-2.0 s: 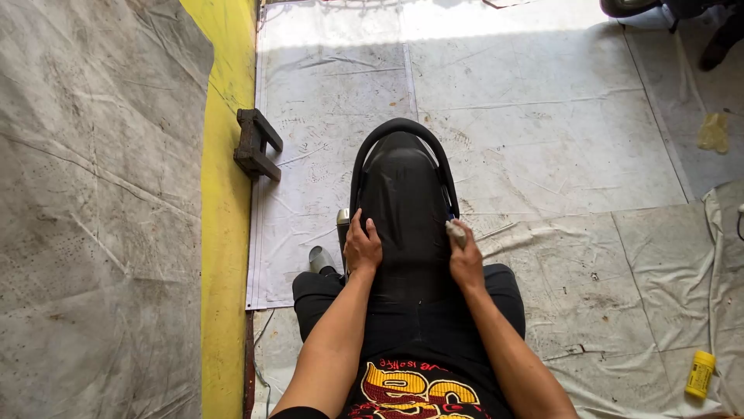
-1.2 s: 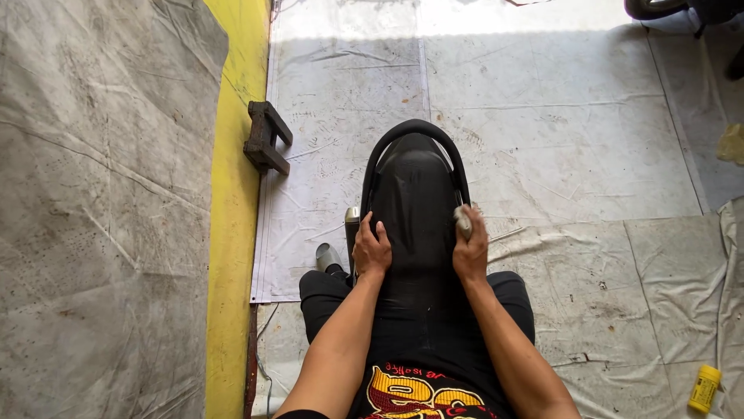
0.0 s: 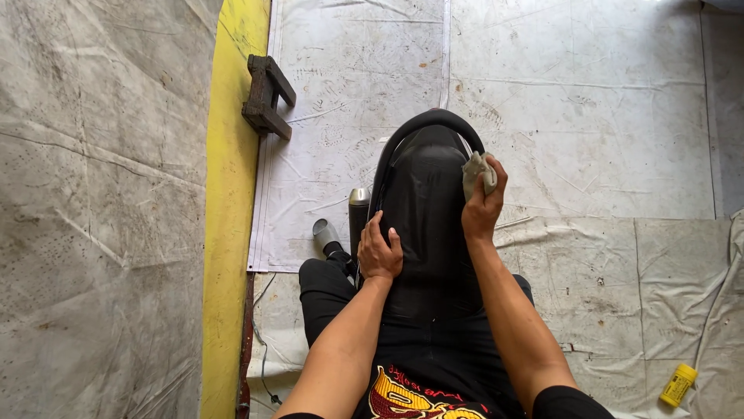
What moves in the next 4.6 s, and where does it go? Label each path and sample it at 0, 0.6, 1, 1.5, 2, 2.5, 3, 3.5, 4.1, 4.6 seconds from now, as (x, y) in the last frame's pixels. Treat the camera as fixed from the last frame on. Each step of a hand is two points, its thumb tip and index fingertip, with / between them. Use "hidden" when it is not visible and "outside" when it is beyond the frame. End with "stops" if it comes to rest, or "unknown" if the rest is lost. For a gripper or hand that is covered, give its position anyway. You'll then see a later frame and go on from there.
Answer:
grey cleaning cloth: (477, 176) (467, 151) (391, 192) (421, 243) (441, 279) (390, 303) (399, 267) (389, 241) (420, 153) (389, 190)
left hand: (391, 228)/(379, 211) (392, 228)/(379, 209) (393, 227)/(377, 210) (389, 232)/(377, 216) (387, 240)/(374, 223) (372, 283)/(380, 274) (388, 244)/(365, 226) (396, 252)/(390, 227) (423, 159)/(425, 145) (388, 197)/(393, 179)
right hand: (480, 174)/(487, 159) (468, 150)/(474, 133) (381, 206)/(372, 190) (419, 261)/(404, 247) (461, 265)/(452, 249) (400, 313)/(399, 262) (428, 277)/(437, 253) (418, 225)/(424, 199) (429, 214)/(433, 190) (425, 215)/(430, 189)

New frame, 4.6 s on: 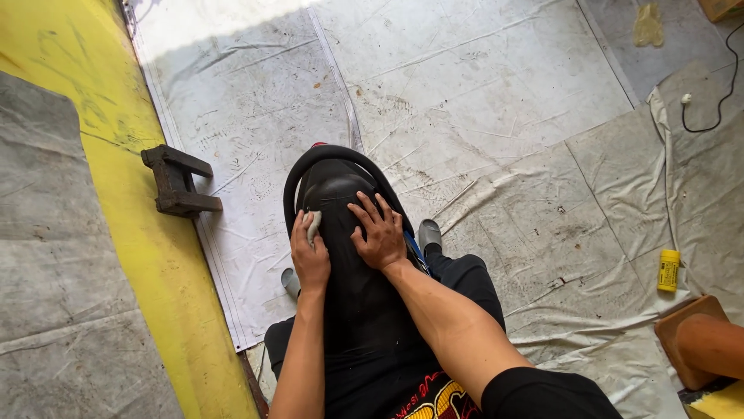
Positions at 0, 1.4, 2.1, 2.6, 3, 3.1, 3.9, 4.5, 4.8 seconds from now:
grey cleaning cloth: (313, 226) (346, 314) (319, 362) (360, 305) (368, 285) (369, 280) (335, 174) (355, 220) (382, 268)
left hand: (314, 233)/(312, 213) (351, 328)/(349, 302) (309, 357)/(309, 340) (325, 311)/(331, 283) (329, 266)/(316, 251) (329, 261)/(316, 249) (330, 258)/(317, 246) (330, 254)/(314, 244) (327, 252)/(311, 241)
right hand: (358, 231)/(351, 206) (369, 229)/(366, 202) (375, 260)/(374, 238) (363, 303)/(367, 264) (361, 312)/(357, 284) (365, 300)/(358, 277) (331, 180)/(330, 162) (363, 233)/(349, 218) (390, 284)/(378, 268)

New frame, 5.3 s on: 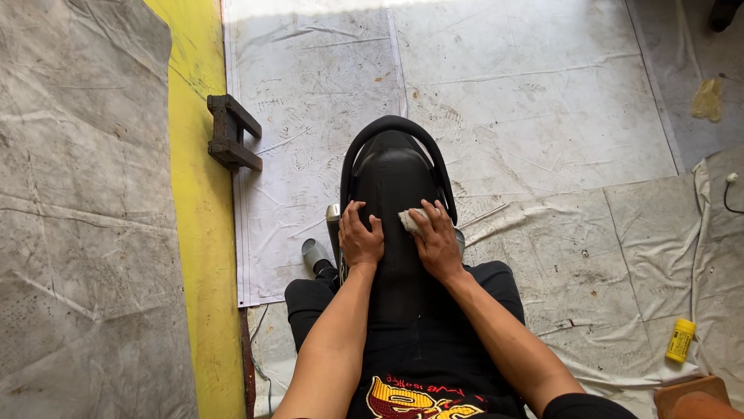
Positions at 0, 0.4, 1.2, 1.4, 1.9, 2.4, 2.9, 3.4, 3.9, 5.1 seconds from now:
grey cleaning cloth: (412, 220) (409, 189) (404, 208) (419, 225) (410, 206) (405, 145) (414, 151) (441, 214) (464, 247) (389, 146)
right hand: (415, 232)/(412, 210) (396, 187)/(408, 176) (400, 224)/(399, 203) (409, 250)/(403, 233) (404, 222)/(406, 197) (408, 149)/(409, 134) (423, 151)/(422, 148) (447, 220)/(443, 202) (460, 249)/(460, 237) (393, 148)/(389, 138)

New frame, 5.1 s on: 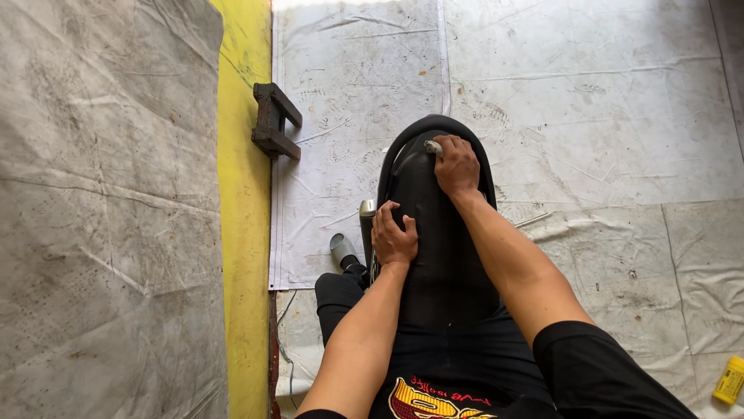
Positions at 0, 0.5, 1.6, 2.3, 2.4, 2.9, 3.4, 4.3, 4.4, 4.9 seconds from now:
grey cleaning cloth: (434, 148) (445, 176) (471, 257) (458, 216) (456, 209) (452, 192) (462, 242) (450, 204) (446, 191) (436, 137)
left hand: (407, 216)/(395, 205) (406, 215)/(395, 206) (400, 212)/(390, 206) (401, 212)/(390, 205) (401, 213)/(391, 206) (401, 217)/(391, 209) (398, 213)/(388, 208) (392, 204)/(384, 199) stops
right hand: (437, 151)/(435, 140) (456, 180)/(444, 170) (475, 268)/(471, 245) (464, 223)/(456, 204) (461, 216)/(455, 197) (456, 197)/(452, 180) (472, 250)/(460, 234) (457, 207)/(448, 190) (456, 197)/(445, 178) (443, 141)/(440, 125)

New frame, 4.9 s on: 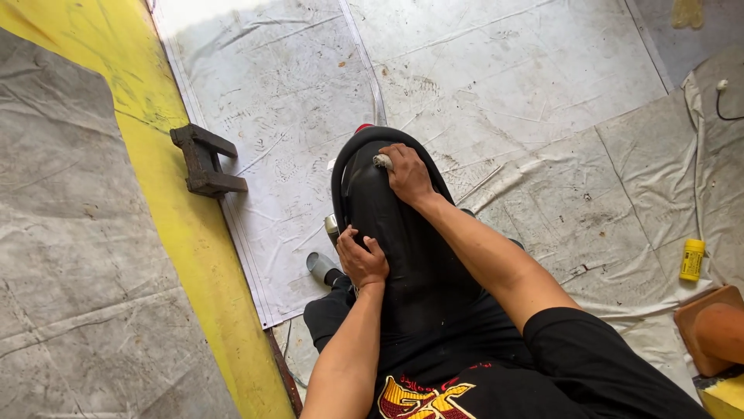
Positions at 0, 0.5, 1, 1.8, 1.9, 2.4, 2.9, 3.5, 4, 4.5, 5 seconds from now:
grey cleaning cloth: (382, 161) (380, 172) (406, 256) (431, 273) (423, 286) (362, 290) (374, 250) (347, 277) (374, 247) (368, 292) (382, 268)
left hand: (367, 236)/(355, 231) (367, 239)/(354, 233) (358, 237)/(347, 236) (375, 282)/(369, 271) (386, 284)/(376, 266) (349, 288)/(351, 273) (383, 250)/(375, 235) (352, 275)/(343, 263) (381, 249)/(371, 235) (375, 291)/(363, 279) (393, 270)/(388, 253)
right hand: (390, 162)/(382, 149) (393, 173)/(381, 159) (418, 256)/(401, 247) (433, 271)/(424, 253) (431, 288)/(417, 263) (427, 280)/(416, 261) (427, 279)/(413, 268) (428, 278)/(415, 269) stops

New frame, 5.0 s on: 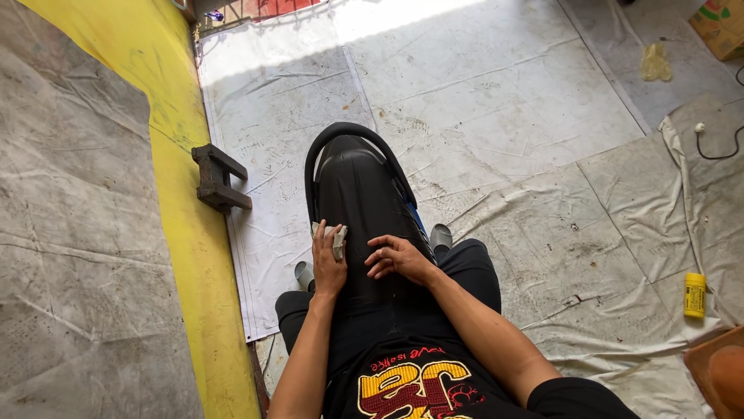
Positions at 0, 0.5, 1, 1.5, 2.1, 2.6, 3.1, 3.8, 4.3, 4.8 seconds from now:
grey cleaning cloth: (334, 239) (322, 256) (332, 217) (323, 270) (335, 204) (332, 270) (336, 223) (312, 265) (346, 219) (327, 242)
left hand: (344, 242)/(340, 225) (328, 255)/(319, 243) (338, 219)/(332, 203) (329, 271)/(319, 260) (346, 209)/(337, 189) (339, 272)/(331, 250) (342, 221)/(332, 205) (318, 264)/(313, 257) (353, 225)/(349, 206) (335, 242)/(326, 226)

